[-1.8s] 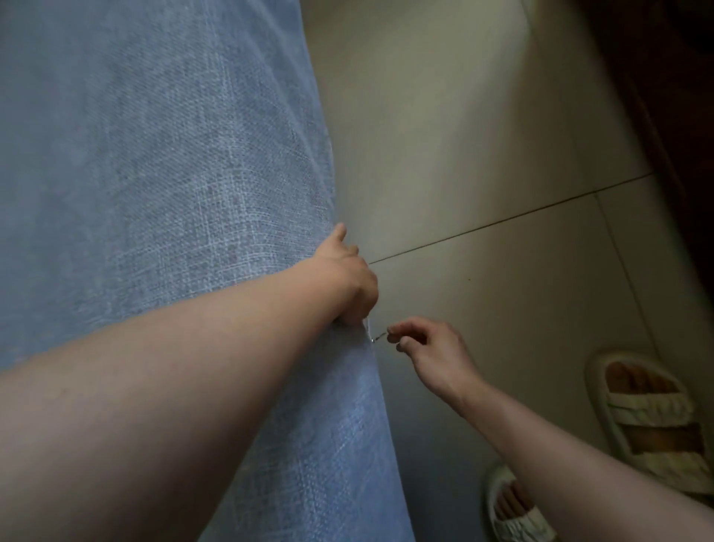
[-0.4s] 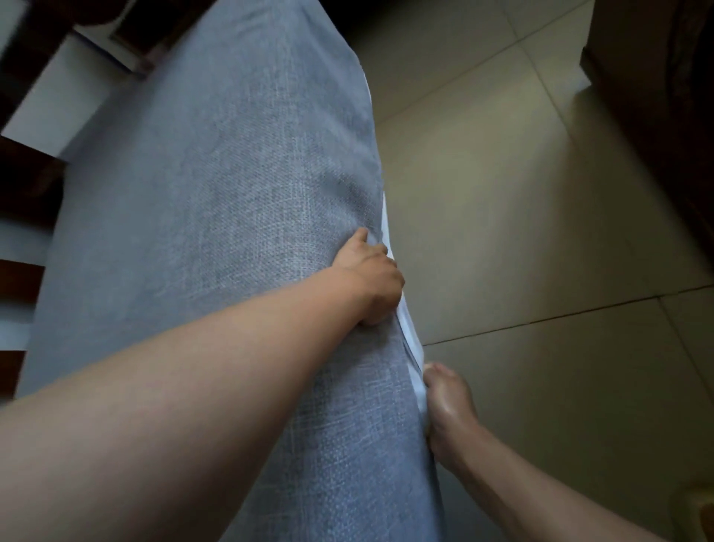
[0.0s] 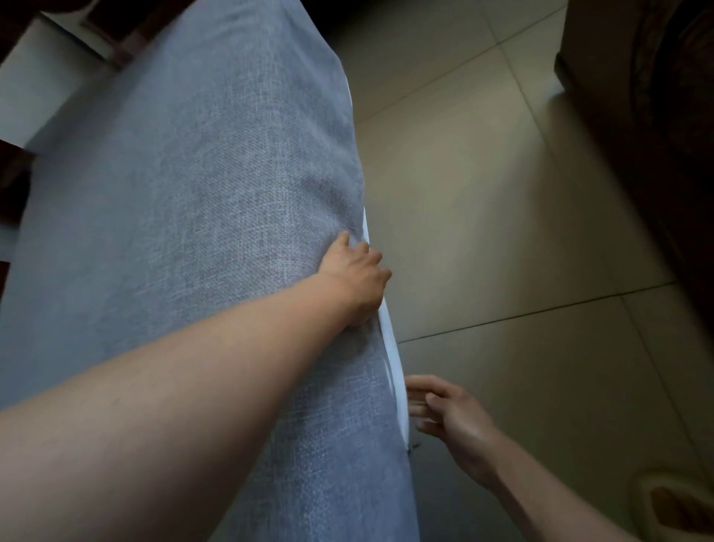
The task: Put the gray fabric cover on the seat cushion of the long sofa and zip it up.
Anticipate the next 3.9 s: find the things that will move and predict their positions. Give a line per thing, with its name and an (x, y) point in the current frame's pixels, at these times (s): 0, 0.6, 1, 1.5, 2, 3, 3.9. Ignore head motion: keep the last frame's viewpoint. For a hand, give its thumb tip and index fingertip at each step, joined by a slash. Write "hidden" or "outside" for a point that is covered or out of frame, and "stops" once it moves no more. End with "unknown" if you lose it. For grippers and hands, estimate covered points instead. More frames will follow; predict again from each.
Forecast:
long seat cushion with gray zippered fabric cover: (212, 246) (205, 274) (210, 220) (200, 159) (193, 88) (273, 150) (280, 155)
left hand: (373, 279)/(380, 266) (374, 314)/(366, 253) (367, 269)/(358, 202) (346, 184)/(332, 127) (331, 86)/(326, 46) (334, 67)/(329, 57) (334, 64)/(321, 42)
right hand: (425, 397)/(392, 388) (418, 458)/(419, 474) (424, 380)/(431, 371) (411, 281)/(408, 263) (388, 184)/(376, 150) (347, 160)/(338, 147) (345, 124)/(343, 115)

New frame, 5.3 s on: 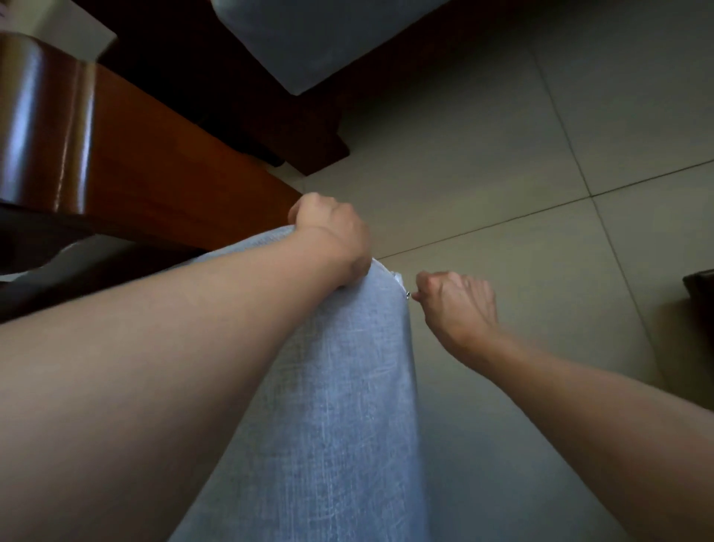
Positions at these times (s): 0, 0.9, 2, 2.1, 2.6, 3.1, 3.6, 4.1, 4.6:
long seat cushion with gray zippered fabric cover: (318, 425) (99, 333) outside outside outside outside outside (303, 435) (312, 508)
left hand: (360, 250)/(343, 245) (314, 216)/(317, 233) (252, 365)/(154, 343) (253, 362)/(157, 345) (255, 337)/(172, 359) (270, 325)/(195, 364) (318, 270)/(265, 298) (332, 270)/(288, 288) (388, 283)/(396, 290)
right hand: (423, 279)/(427, 294) (406, 226)/(366, 208) (230, 292)/(136, 295) (235, 296)/(135, 295) (267, 296)/(151, 301) (346, 261)/(242, 286) (317, 281)/(247, 281) (345, 260)/(272, 238) (386, 257)/(351, 258)

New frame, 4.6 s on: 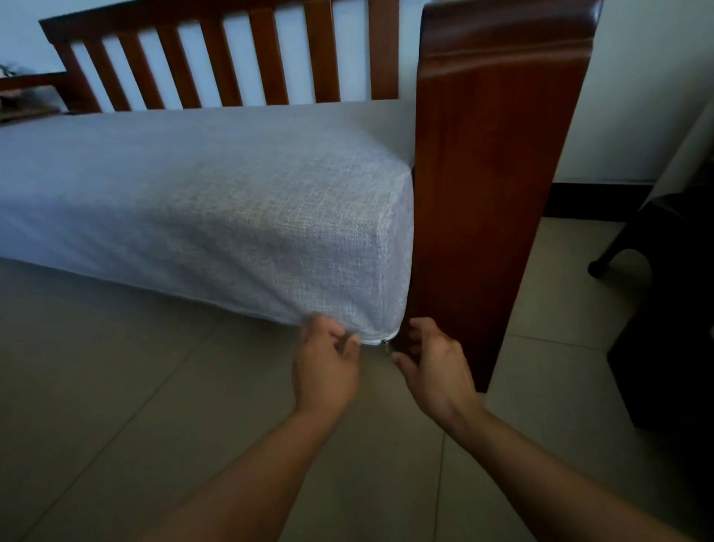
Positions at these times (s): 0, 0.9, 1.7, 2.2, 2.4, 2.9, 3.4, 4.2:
long seat cushion with gray zippered fabric cover: (201, 190) (212, 200) (170, 224) (179, 214) (186, 214) (198, 209) (212, 207) (201, 211)
left hand: (358, 335)/(345, 336) (357, 350)/(355, 356) (332, 379)/(334, 382) (335, 377)/(332, 401) (336, 374)/(334, 394) (378, 360)/(379, 360) (380, 345)/(377, 357) (381, 361)/(367, 364)
right hand: (391, 351)/(406, 317) (378, 348)/(384, 352) (357, 393)/(359, 401) (385, 347)/(393, 354) (385, 336)/(392, 346) (394, 336)/(396, 341) (408, 309)/(406, 313) (415, 311)/(426, 301)

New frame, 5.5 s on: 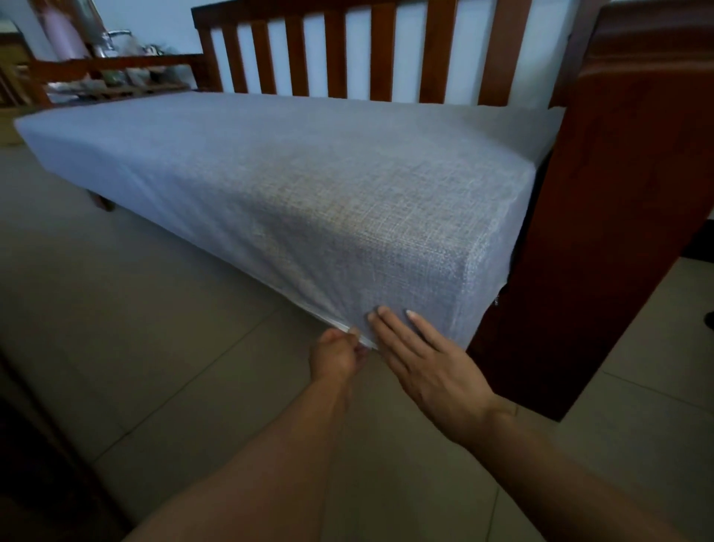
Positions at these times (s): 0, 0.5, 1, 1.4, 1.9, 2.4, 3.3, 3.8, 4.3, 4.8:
long seat cushion with gray zippered fabric cover: (279, 173) (268, 176) (288, 168) (302, 128) (330, 26) (296, 73) (290, 235) stops
left hand: (357, 331)/(359, 336) (286, 280)/(295, 280) (292, 289)/(294, 290) (284, 297)/(259, 281) (380, 219)/(352, 196) (390, 180)/(391, 152) (328, 139)/(325, 127) (240, 129)/(238, 119) (131, 127)/(126, 120) (132, 124)/(131, 118)
right hand: (400, 363)/(374, 320) (342, 332)/(329, 299) (339, 333)/(343, 329) (384, 333)/(386, 325) (464, 239)/(442, 176) (393, 160)/(439, 141) (343, 139)/(369, 122) (256, 134)/(277, 121) (132, 121)/(150, 117) (126, 126)/(143, 115)

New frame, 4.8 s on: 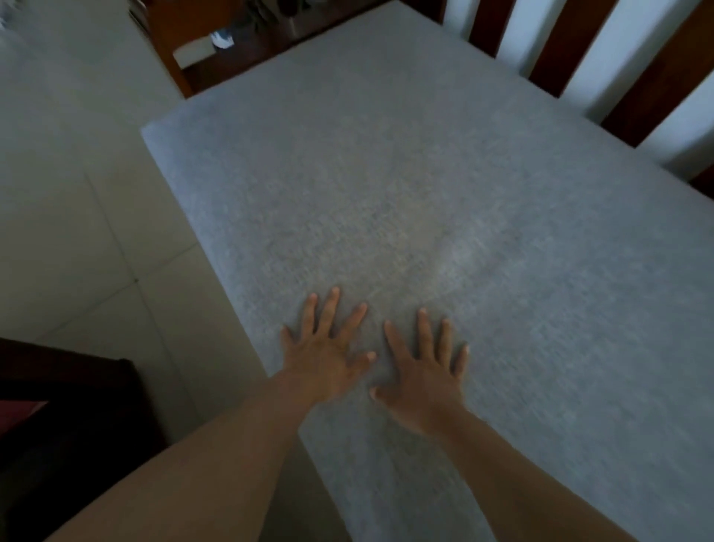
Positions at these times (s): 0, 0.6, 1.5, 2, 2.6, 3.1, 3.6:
long seat cushion with gray zippered fabric cover: (491, 302) (491, 302) (491, 302) (494, 318) (544, 358) (588, 331) (595, 336)
left hand: (375, 352)/(363, 299) (266, 218)/(257, 180) (294, 242)/(298, 201) (303, 500)/(385, 449) (351, 496)/(462, 504) (436, 438)/(542, 452) (529, 482)/(573, 421)
right hand: (370, 378)/(390, 312) (262, 232)/(292, 199) (317, 286)/(354, 248) (328, 531)/(392, 460) outside outside outside/(634, 513)

